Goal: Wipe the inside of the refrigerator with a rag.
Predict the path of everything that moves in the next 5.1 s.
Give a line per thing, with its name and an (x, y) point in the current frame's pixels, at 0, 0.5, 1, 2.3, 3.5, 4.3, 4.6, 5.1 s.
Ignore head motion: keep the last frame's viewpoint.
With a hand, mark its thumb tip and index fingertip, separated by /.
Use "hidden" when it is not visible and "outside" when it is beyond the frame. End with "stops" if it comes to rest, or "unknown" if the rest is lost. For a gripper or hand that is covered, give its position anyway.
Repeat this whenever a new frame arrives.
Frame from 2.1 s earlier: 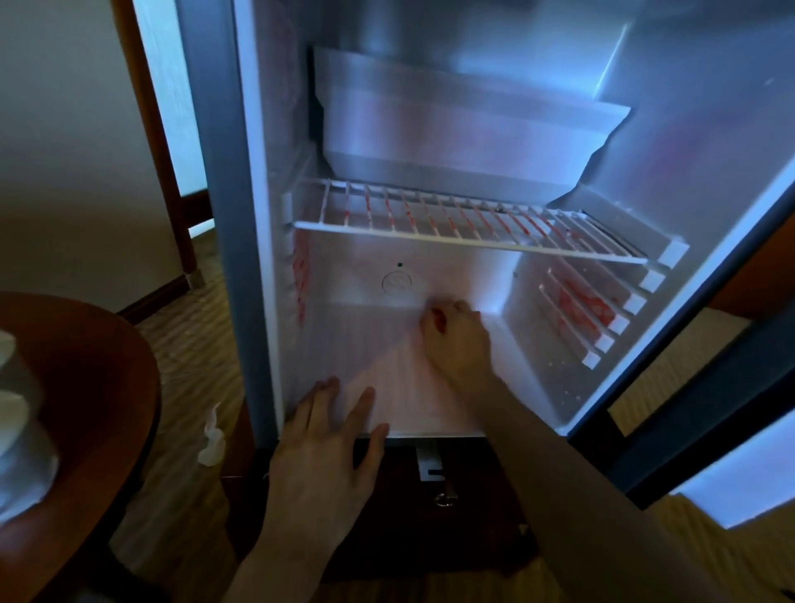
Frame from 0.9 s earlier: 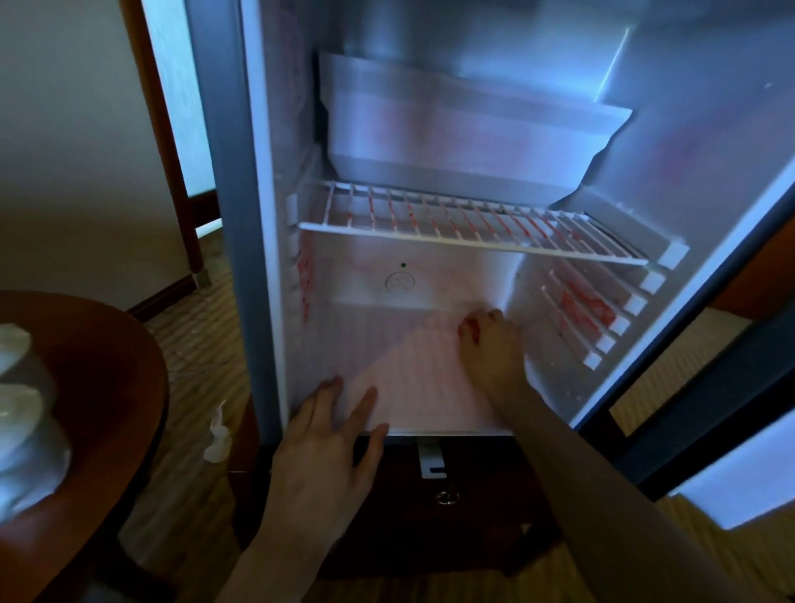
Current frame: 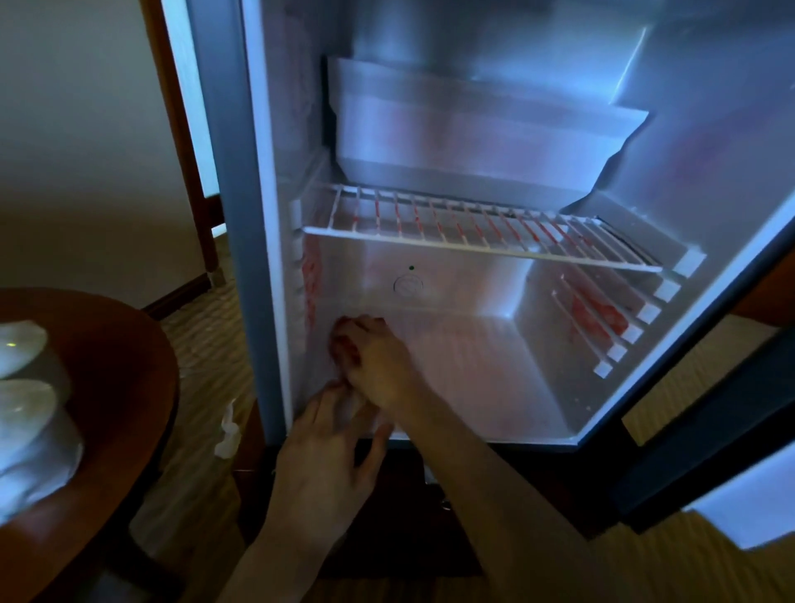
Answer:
red rag: (347, 344) (440, 325) (500, 404) (537, 326) (464, 358) (463, 383) (433, 385) (390, 374)
left hand: (380, 429)/(376, 400) (371, 445)/(372, 414) (372, 456)/(370, 421) (370, 447)/(369, 417) (377, 444)/(376, 411) (376, 455)/(379, 422) (383, 469)/(393, 435) (372, 420)/(372, 393)
right hand: (347, 353)/(341, 346) (437, 323)/(434, 320) (489, 404)/(485, 388) (532, 368)/(531, 365) (459, 357)/(456, 352) (448, 395)/(453, 371) (422, 393)/(420, 371) (375, 356)/(384, 350)

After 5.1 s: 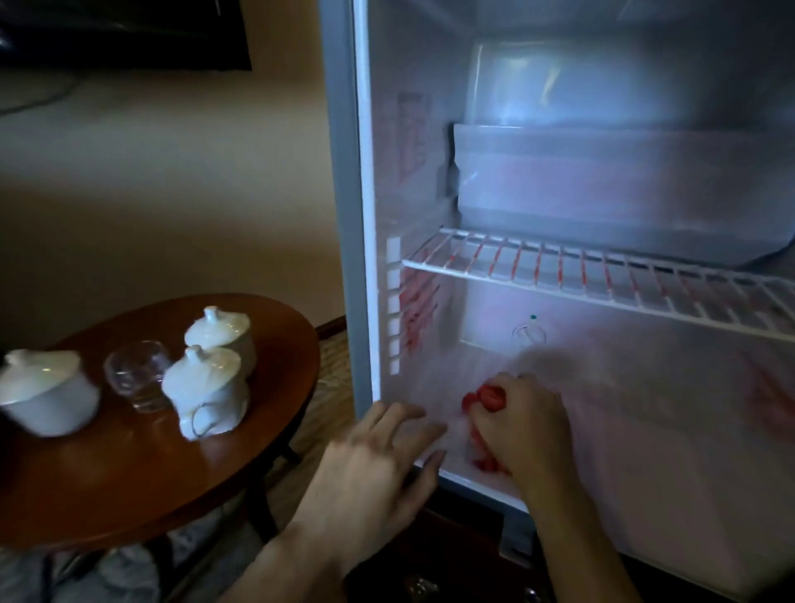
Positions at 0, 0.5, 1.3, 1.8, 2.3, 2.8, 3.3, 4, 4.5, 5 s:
red rag: (484, 420) (416, 375) (410, 366) (413, 363) (426, 353) (428, 349) (408, 365) (405, 350) (434, 322) (431, 331)
left hand: (440, 452)/(448, 427) (397, 382)/(353, 296) (391, 365)/(356, 290) (391, 368)/(358, 289) (392, 364)/(359, 289) (389, 368)/(359, 290) (389, 362)/(356, 289) (387, 366)/(360, 288) (388, 362)/(358, 290) (379, 367)/(356, 293)
right hand: (470, 396)/(483, 394) (409, 371)/(418, 356) (410, 361)/(418, 343) (413, 354)/(416, 340) (423, 333)/(425, 324) (431, 328)/(431, 317) (411, 364)/(414, 346) (404, 351)/(410, 326) (432, 314)/(436, 296) (433, 306)/(434, 296)

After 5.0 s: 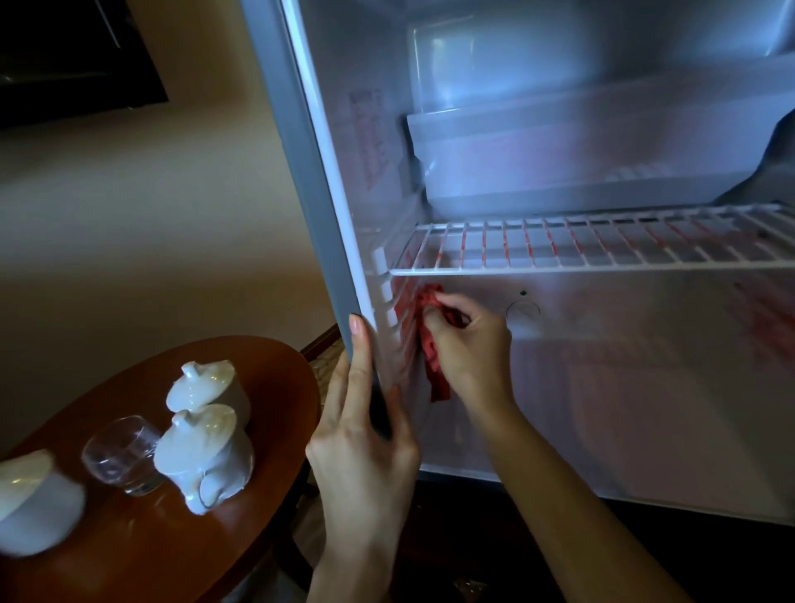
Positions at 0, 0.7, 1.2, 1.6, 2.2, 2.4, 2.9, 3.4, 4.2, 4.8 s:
red rag: (431, 333) (423, 345) (415, 365) (432, 321) (419, 325) (432, 311) (417, 328) (420, 314) (420, 311) (427, 288)
left hand: (391, 386)/(351, 316) (398, 382)/(347, 317) (394, 380)/(345, 316) (396, 382)/(347, 320) (394, 384)/(347, 315) (393, 384)/(351, 316) (394, 382)/(352, 316) (396, 388)/(344, 312) (396, 355)/(341, 265) (390, 352)/(336, 266)
right hand: (427, 307)/(425, 296) (423, 332)/(421, 315) (415, 357)/(416, 331) (432, 305)/(433, 287) (423, 307)/(424, 282) (430, 284)/(425, 274) (418, 314)/(412, 301) (429, 302)/(420, 279) (425, 295)/(414, 276) (424, 272)/(421, 258)

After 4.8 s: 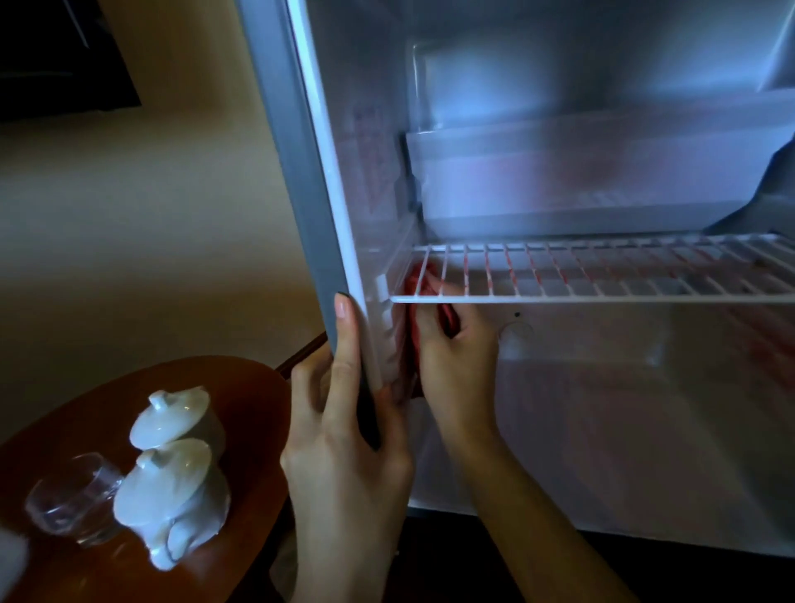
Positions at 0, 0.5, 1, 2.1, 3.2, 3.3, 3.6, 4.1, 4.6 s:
red rag: (425, 313) (423, 318) (407, 335) (408, 335) (433, 287) (432, 295) (414, 356) (433, 319) (425, 370)
right hand: (422, 297)/(418, 281) (419, 307)/(415, 291) (411, 331)/(399, 317) (405, 320)/(405, 315) (426, 292)/(423, 276) (426, 301)/(423, 282) (414, 370)/(412, 341) (430, 316)/(426, 302) (423, 376)/(419, 360)

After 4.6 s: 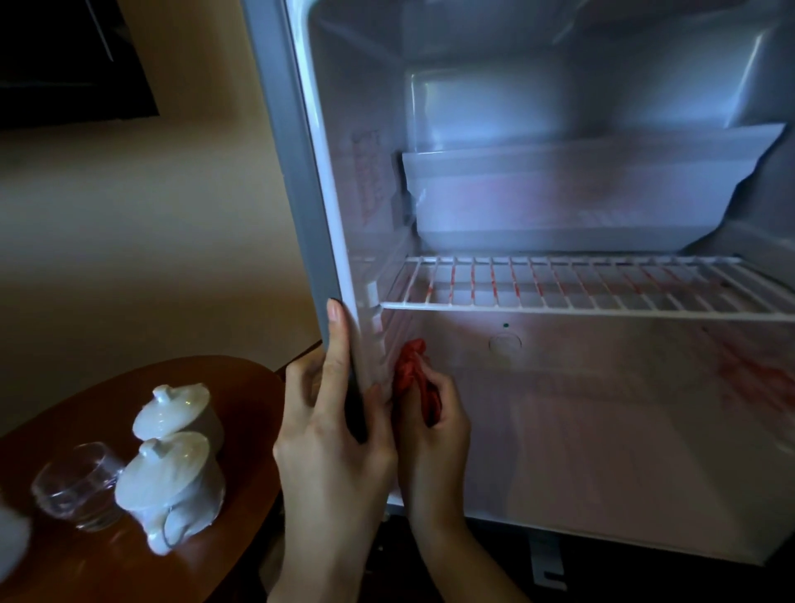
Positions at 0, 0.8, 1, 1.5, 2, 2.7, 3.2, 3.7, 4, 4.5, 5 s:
red rag: (414, 374) (408, 410) (418, 383) (467, 469) (508, 399) (525, 388) (536, 430) (538, 455) (547, 479) (524, 440) (441, 334)
left hand: (389, 386)/(331, 300) (381, 395)/(334, 302) (382, 395)/(334, 303) (437, 476)/(434, 399) (501, 517)/(492, 475) (487, 502)/(478, 478) (493, 499)/(478, 462) (494, 500)/(478, 467) (491, 499)/(478, 468) (489, 497)/(477, 464) (482, 483)/(477, 468)
right hand: (412, 379)/(408, 364) (410, 393)/(404, 405) (423, 369)/(413, 376) (470, 495)/(481, 456) (494, 420)/(492, 385) (520, 394)/(514, 376) (522, 424)/(525, 421) (531, 472)/(532, 433) (538, 492)/(556, 443) (516, 460)/(537, 424) (451, 354)/(437, 331)

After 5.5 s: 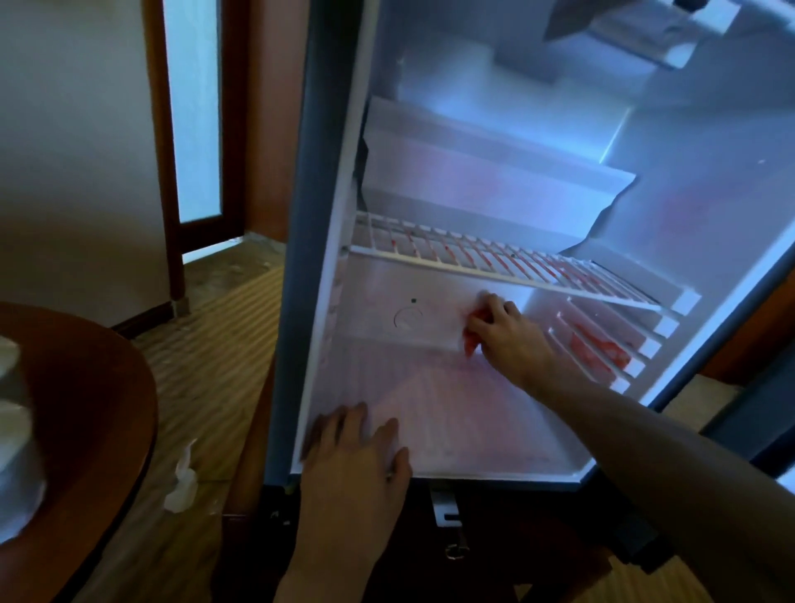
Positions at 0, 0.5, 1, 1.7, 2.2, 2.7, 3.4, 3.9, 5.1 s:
red rag: (476, 329) (389, 309) (460, 349) (447, 367) (469, 432) (450, 368) (448, 364) (477, 424) (480, 371)
right hand: (488, 353)/(476, 340) (402, 327)/(396, 317) (459, 365)/(451, 355) (428, 366)/(427, 351) (448, 436)/(439, 423) (433, 374)/(429, 368) (431, 366)/(432, 360) (459, 429)/(449, 415) (470, 378)/(464, 367)

